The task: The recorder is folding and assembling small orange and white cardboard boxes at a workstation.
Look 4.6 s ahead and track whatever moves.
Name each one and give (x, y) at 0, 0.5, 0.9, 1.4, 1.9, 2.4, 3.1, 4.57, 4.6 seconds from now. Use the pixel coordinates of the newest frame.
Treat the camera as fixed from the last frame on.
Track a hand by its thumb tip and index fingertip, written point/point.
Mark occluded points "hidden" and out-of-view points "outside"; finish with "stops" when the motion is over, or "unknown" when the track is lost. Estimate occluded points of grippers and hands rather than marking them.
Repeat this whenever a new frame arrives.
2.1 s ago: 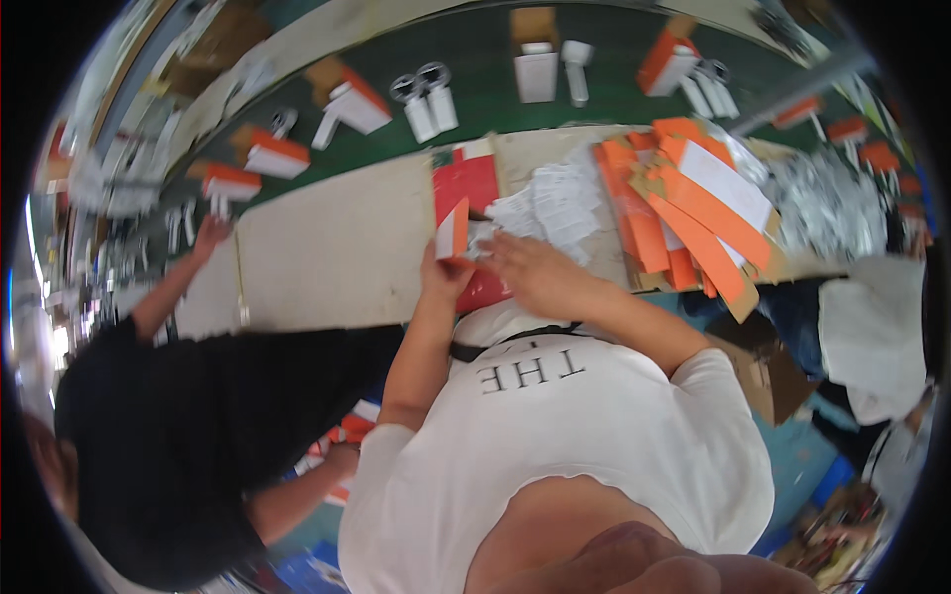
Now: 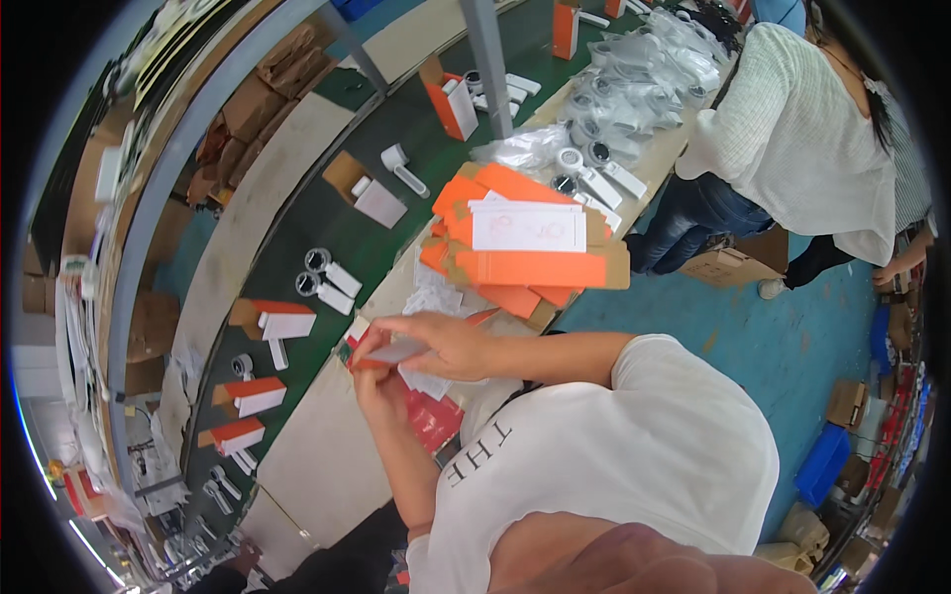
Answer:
orange and white box: (395, 352) (379, 370) (386, 382) (402, 395) (408, 391) (341, 423) (386, 418) (396, 433) (396, 436)
left hand: (377, 364)/(374, 335) (380, 371)/(367, 347) (375, 382)/(353, 367) (364, 395)/(366, 382) (402, 388)/(384, 374) (319, 450)/(327, 432) (367, 443)/(380, 426) (371, 429)/(390, 416) (374, 427)/(393, 415)
right hand: (405, 364)/(379, 327) (409, 411)/(372, 363) (382, 373)/(360, 342) (390, 368)/(364, 367) (400, 380)/(374, 372) (432, 341)/(415, 327) (414, 340)/(404, 333) (423, 456)/(412, 451) (429, 461)/(419, 456)

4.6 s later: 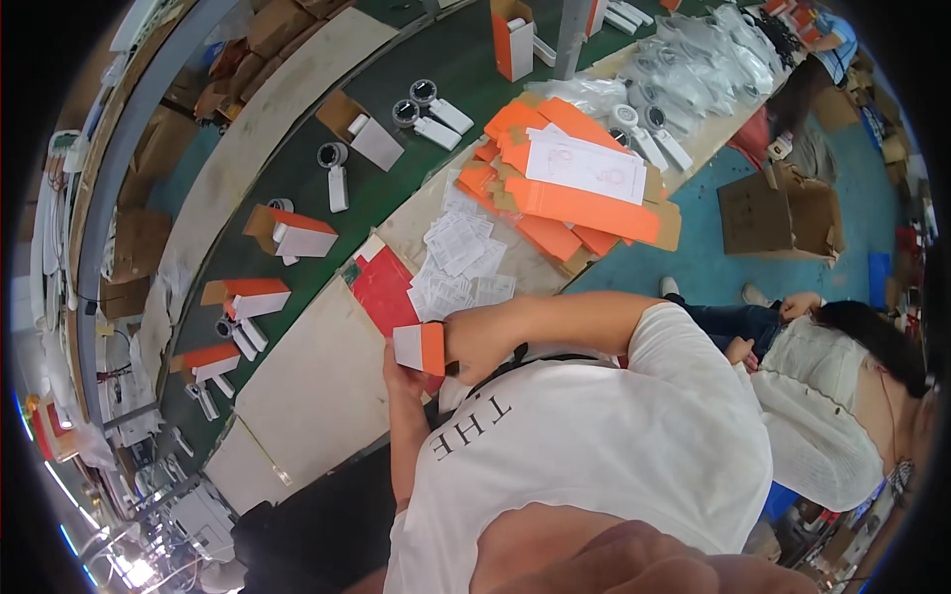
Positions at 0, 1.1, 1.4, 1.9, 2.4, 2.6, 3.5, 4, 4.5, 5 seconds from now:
orange and white box: (421, 347) (349, 368) (345, 357) (351, 379) stops
orange and white box: hidden hidden hidden (584, 165) (484, 270) (479, 272) (435, 252) (491, 257) (480, 242) (404, 274)
left hand: (389, 337)/(411, 327) (341, 363)/(345, 372) (365, 347)/(339, 344) (479, 288)/(476, 274) (426, 271)/(419, 262) (420, 277)/(417, 258) (429, 274)/(418, 261) (473, 257)/(461, 236) (478, 255)/(461, 231) (307, 277)/(316, 262)
right hand: (466, 375)/(452, 369) (469, 259)/(460, 246) (469, 236)/(458, 221) (572, 215)/(552, 190) (486, 253)/(474, 219) (472, 276)/(460, 253) (440, 227)/(424, 198) (488, 226)/(467, 234) (482, 241)/(448, 224) (450, 223)/(410, 193)

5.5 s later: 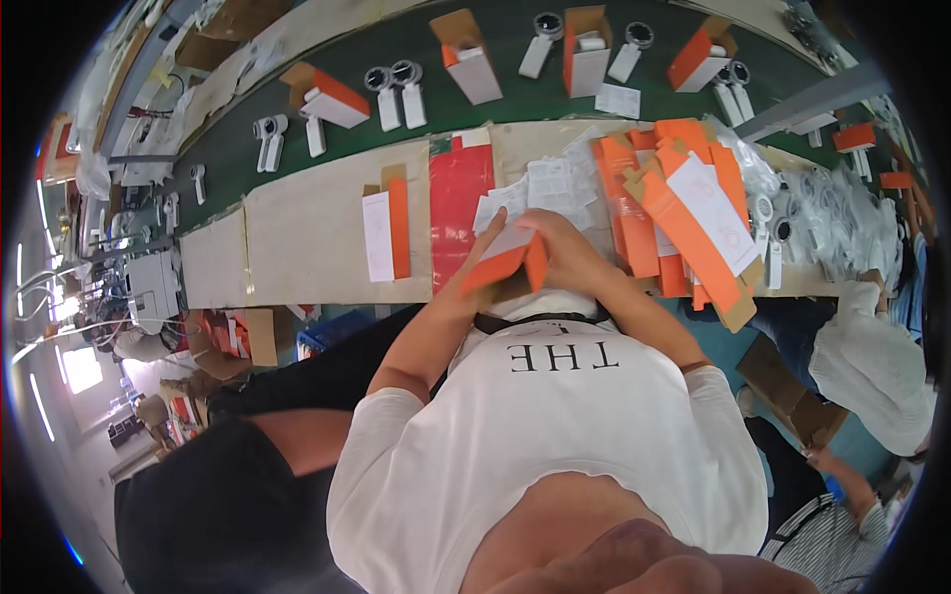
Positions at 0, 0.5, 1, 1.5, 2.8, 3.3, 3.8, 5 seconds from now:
orange and white box: (508, 260) (456, 242) (473, 233) (498, 243) (348, 247) stops
orange and white box: hidden hidden hidden (702, 221) (576, 229) (492, 212) (479, 225) (526, 235)
white paper leaflet: hidden (564, 182) (502, 232) hidden hidden hidden hidden hidden
left hand: (504, 217)/(530, 226) (484, 278)/(459, 236) (489, 265)/(460, 222) (504, 276)/(482, 228) (526, 198)/(529, 161) (456, 199)/(464, 179) (439, 217)/(440, 181) (487, 226)/(489, 180)
right hand: (527, 270)/(518, 212) (563, 201)/(565, 175) (539, 232)/(519, 218) (512, 265)/(508, 255) (605, 229)/(607, 201) (483, 240)/(484, 205) (440, 279)/(451, 205) (547, 211)/(516, 168)

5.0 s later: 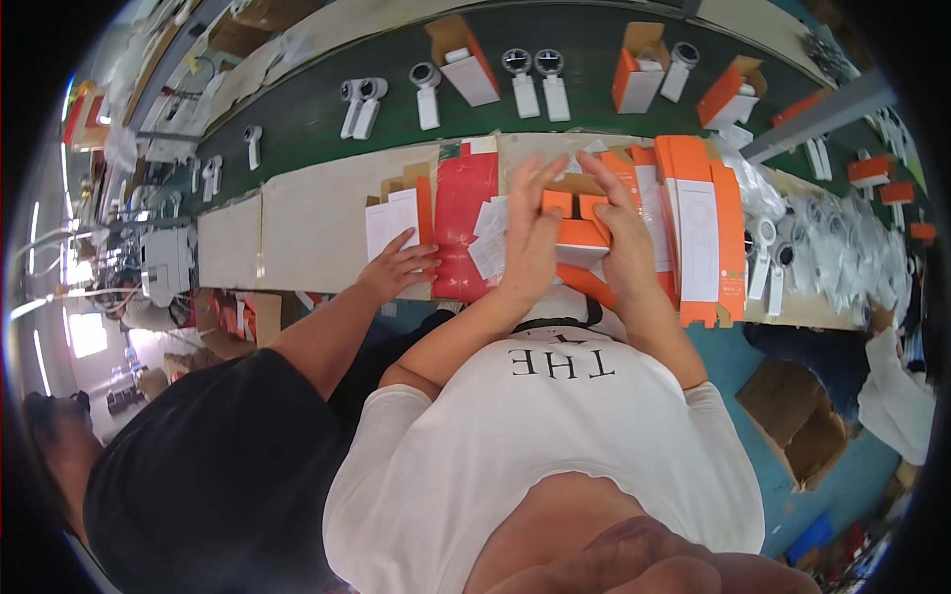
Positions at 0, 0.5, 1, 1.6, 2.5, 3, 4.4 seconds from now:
orange and white box: (576, 229) (576, 228) (578, 234) (507, 227) (451, 240) (493, 219) (408, 240)
orange and white box: (588, 285) (588, 285) (588, 285) (588, 285) (588, 285) hidden (503, 196)
left hand: (554, 212)/(559, 172) (562, 228)/(562, 199) (579, 260)/(580, 194) (480, 238)/(497, 205) (457, 272)/(417, 245) (501, 263)/(469, 222) (472, 188)/(476, 174)
right hand: (604, 206)/(580, 166) (586, 228)/(573, 198) (594, 198)/(578, 152) (567, 228)/(549, 213) (510, 209)/(501, 200) (503, 249)/(494, 228) (529, 215)/(520, 192)

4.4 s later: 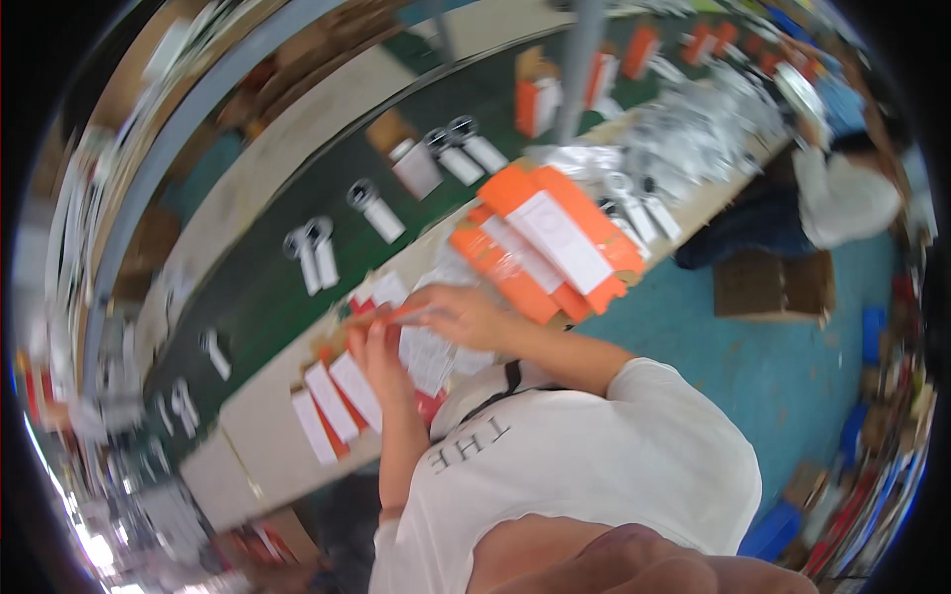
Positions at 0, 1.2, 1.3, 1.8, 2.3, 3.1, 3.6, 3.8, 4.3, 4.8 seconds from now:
orange and white box: (398, 316) (421, 332) (423, 336) (434, 334) (325, 349) (411, 351) (407, 343) (409, 352) (414, 350) (315, 410)
left hand: (376, 323)/(374, 310) (393, 322)/(400, 304) (391, 323)/(396, 304) (431, 333)/(421, 316) (271, 372)/(279, 351) (380, 366)/(397, 356) (417, 380)/(360, 370) (443, 380)/(384, 352) (438, 385)/(379, 359) (309, 408)/(296, 407)
right hand: (428, 318)/(411, 305) (427, 287)/(399, 273) (422, 293)/(397, 277) (435, 320)/(406, 303) (436, 297)/(430, 283) (427, 346)/(405, 338) (425, 339)/(423, 335) (418, 360)/(403, 357) (437, 348)/(406, 342) (587, 216)/(602, 195)

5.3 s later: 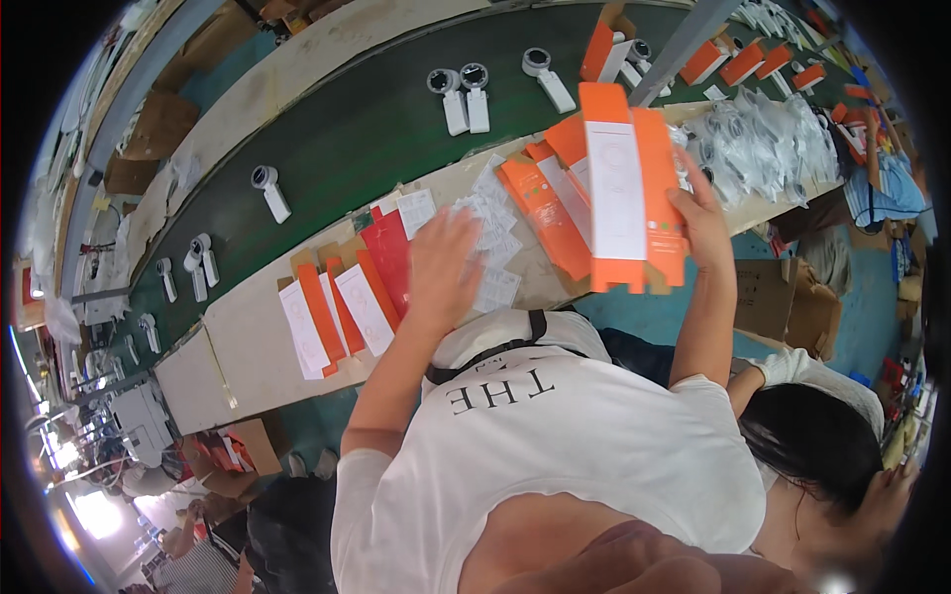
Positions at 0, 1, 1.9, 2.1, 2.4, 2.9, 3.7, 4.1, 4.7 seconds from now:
orange and white box: (627, 190) (475, 251) (451, 224) (437, 228) (446, 231) (433, 259) (383, 259) (364, 306) (401, 275)
white paper leaflet: hidden hidden hidden hidden hidden hidden hidden (476, 220) (431, 283)
left hand: (474, 256)/(475, 229) (458, 240)/(449, 221) (436, 218)/(434, 196) (430, 227)/(432, 198) (443, 243)/(437, 201) (406, 244)/(414, 228) (398, 258)/(361, 227) (318, 304)/(333, 285) (368, 293)/(389, 284)
right hand: (667, 192)/(659, 165) (478, 207)/(487, 179) (459, 241)/(456, 212) (450, 256)/(445, 194) (462, 217)/(460, 164) (449, 228)/(424, 207) (445, 179)/(416, 175) (480, 247)/(470, 233) (455, 264)/(433, 260)

